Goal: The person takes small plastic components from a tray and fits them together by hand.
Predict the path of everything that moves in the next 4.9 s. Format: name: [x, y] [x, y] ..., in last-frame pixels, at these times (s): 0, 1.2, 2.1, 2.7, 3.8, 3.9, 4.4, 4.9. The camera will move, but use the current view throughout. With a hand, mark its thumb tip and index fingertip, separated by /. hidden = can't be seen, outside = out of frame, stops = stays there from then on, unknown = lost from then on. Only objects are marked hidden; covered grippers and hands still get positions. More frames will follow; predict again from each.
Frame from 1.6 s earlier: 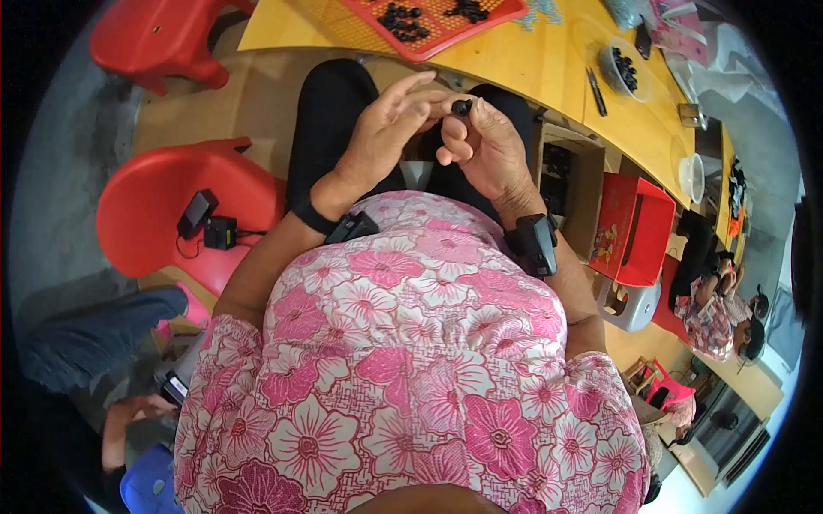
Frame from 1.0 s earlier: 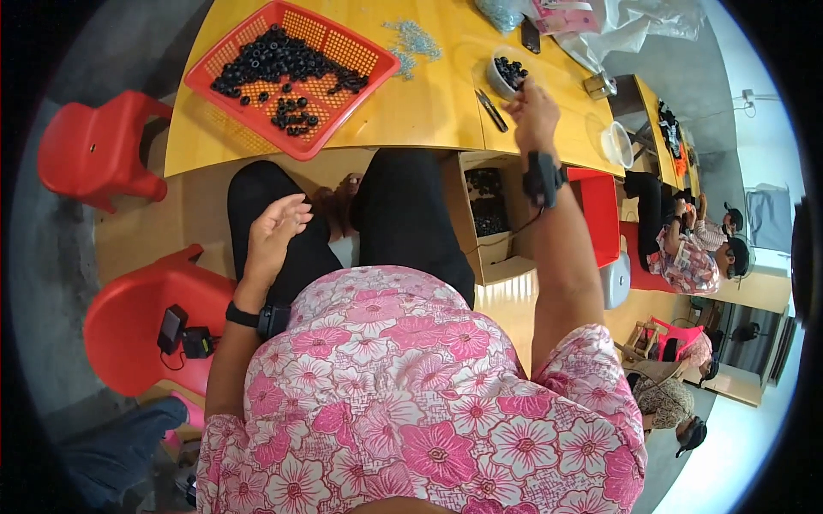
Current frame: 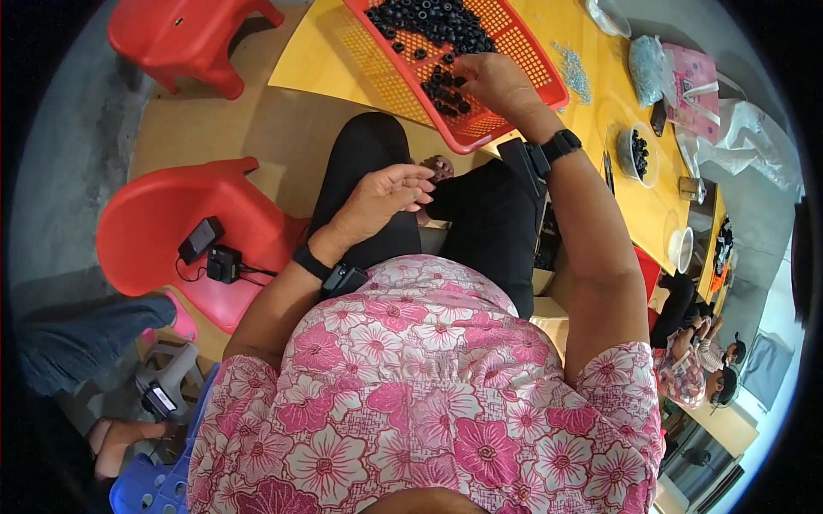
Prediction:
round black plastic housing: hidden [496, 212] [460, 206] [458, 209] [459, 218] stops
left hand: [418, 190]/[431, 175] [483, 207]/[493, 203] [455, 206]/[460, 204] [453, 208]/[457, 207] [455, 218]/[459, 218] stops
right hand: [466, 82]/[457, 70] [493, 224]/[499, 207] [557, 124]/[560, 114] [550, 131]/[556, 128] [536, 131]/[550, 110] [538, 131]/[556, 111] [549, 129]/[552, 127] [549, 128]/[551, 128]

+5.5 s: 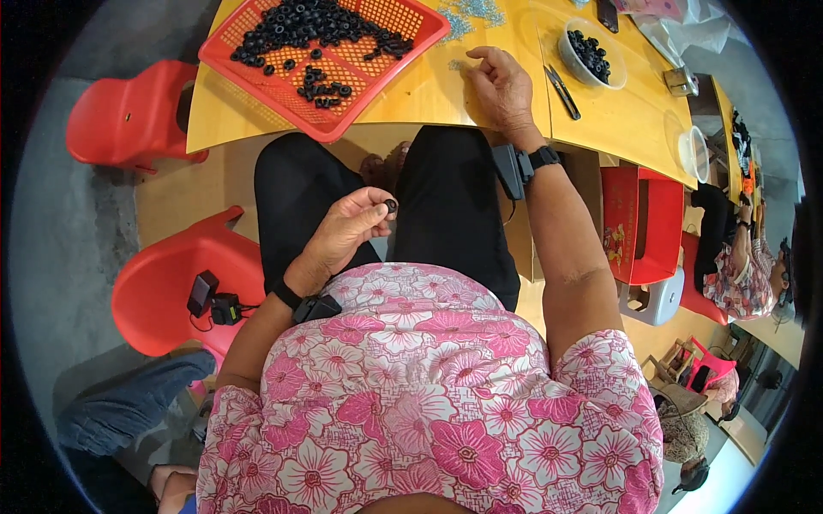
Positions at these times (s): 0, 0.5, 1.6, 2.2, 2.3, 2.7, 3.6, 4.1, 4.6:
round black plastic housing: [391, 206] [391, 205] [387, 201] [383, 191] [384, 186] [379, 177] [386, 190] [365, 193] [370, 185]
small metal spring: hidden hidden [424, 91] [419, 95] [426, 97] [388, 164] [386, 181] hidden hidden
left hand: [382, 207]/[390, 205] [382, 206]/[390, 204] [378, 201]/[387, 198] [374, 192]/[385, 189] [373, 188]/[385, 184] [366, 183]/[380, 174] [378, 198]/[389, 189] [361, 198]/[369, 191] [362, 193]/[370, 187]
right hand: [469, 70]/[474, 60] [463, 77]/[466, 68] [438, 93]/[440, 76] [431, 100]/[431, 93] [432, 100]/[434, 94] [402, 163]/[406, 154] [389, 172]/[387, 180] [389, 113]/[388, 103] [391, 48]/[386, 44]

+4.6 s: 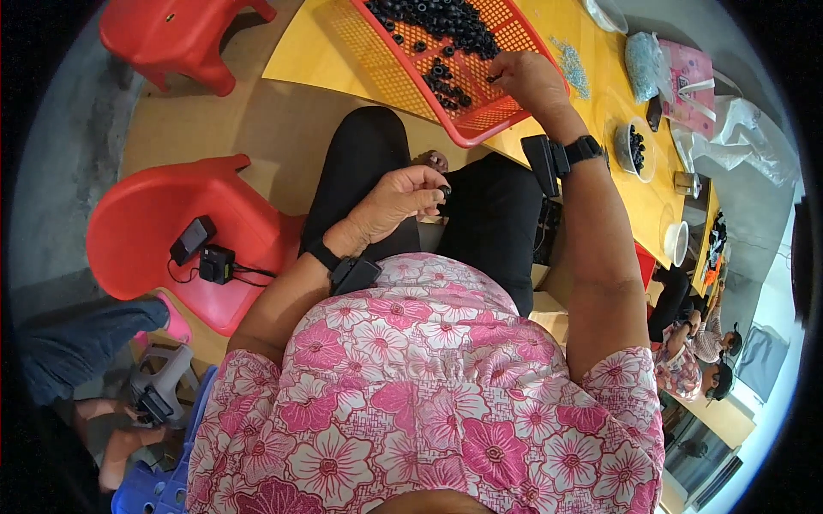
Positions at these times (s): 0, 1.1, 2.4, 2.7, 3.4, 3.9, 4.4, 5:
round black plastic housing: [445, 190] [445, 193] [484, 212] stops
left hand: [438, 195]/[442, 192] [439, 198]/[443, 192] [474, 217]/[483, 208] stops
right hand: [498, 77]/[495, 71] [459, 95]/[456, 82] [509, 226]/[514, 200] [505, 223]/[511, 198] [504, 222]/[510, 198] stops

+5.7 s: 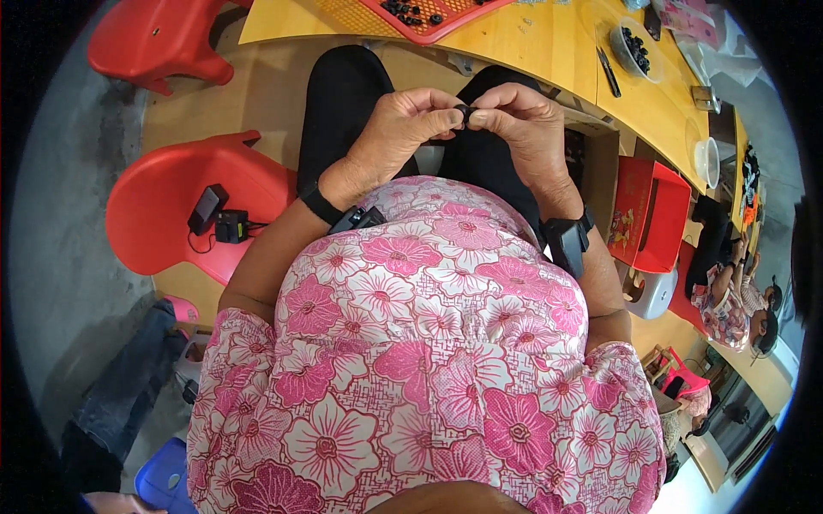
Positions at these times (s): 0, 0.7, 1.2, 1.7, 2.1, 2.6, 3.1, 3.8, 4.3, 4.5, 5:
left hand: [455, 114]/[464, 113] [448, 106]/[458, 105] [446, 105]/[458, 106] [445, 111]/[453, 105] [449, 115]/[452, 105] [452, 121]/[455, 107] [449, 124]/[452, 111] [445, 121]/[445, 108] [445, 119]/[446, 105] [442, 119]/[444, 102] [444, 123]/[447, 111]
right hand: [476, 115]/[478, 103] [475, 105]/[469, 95] [471, 109]/[467, 100] [471, 105]/[460, 92] [474, 104]/[449, 85] [465, 109]/[450, 82] [460, 110]/[446, 87] [462, 104]/[446, 121] [471, 99]/[451, 115] [474, 100]/[455, 116] [470, 110]/[448, 121]

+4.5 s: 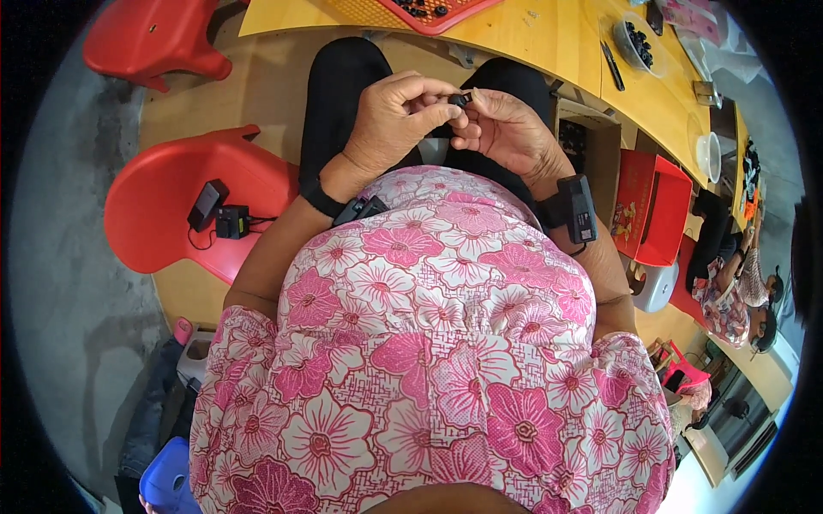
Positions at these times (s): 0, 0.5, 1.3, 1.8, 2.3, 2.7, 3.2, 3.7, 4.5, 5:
round black plastic housing: [457, 100] [455, 106] [451, 102] [448, 100] [446, 97] [446, 97] [447, 98] [447, 100] [406, 84] [363, 77]
left hand: [448, 110]/[450, 93] [449, 114]/[453, 101] [447, 112]/[443, 102] [446, 109]/[441, 99] [445, 107]/[441, 95] [439, 105]/[440, 91] [438, 101]/[444, 85] [439, 105]/[445, 89] [410, 96]/[406, 77] [369, 85]/[364, 71]
right hand: [480, 91]/[461, 107] [476, 101]/[453, 112] [467, 97]/[461, 96] [467, 95]/[457, 90] [468, 92]/[448, 94] [466, 93]/[442, 105] [463, 97]/[440, 98] [462, 103]/[443, 106] [500, 89]/[486, 87] [528, 98]/[518, 90]

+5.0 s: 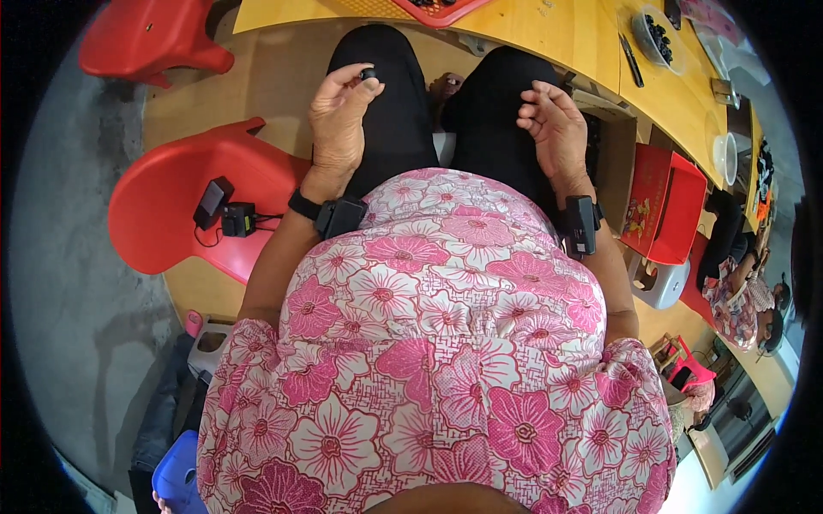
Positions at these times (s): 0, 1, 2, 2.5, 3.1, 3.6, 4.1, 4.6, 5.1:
round black plastic housing: [368, 75] [393, 89] [397, 87] [464, 93] [488, 113] [481, 109] [497, 101] [495, 109] [495, 110]
small black plastic plunger: hidden hidden outside [526, 84] [530, 111] [498, 110] [522, 99] [514, 107] [513, 110]
left hand: [375, 83]/[369, 68] [397, 98]/[394, 84] [401, 99]/[398, 85] [462, 106]/[464, 83] [489, 129]/[491, 110] [479, 125]/[475, 108] [491, 116]/[495, 95] [489, 120]/[489, 103] [490, 122]/[490, 105]
right hand: [544, 96]/[533, 87] outside outside [535, 92]/[522, 67] [539, 121]/[528, 99] [508, 110]/[492, 101] [527, 104]/[516, 91] [520, 112]/[511, 98] [519, 113]/[510, 101]

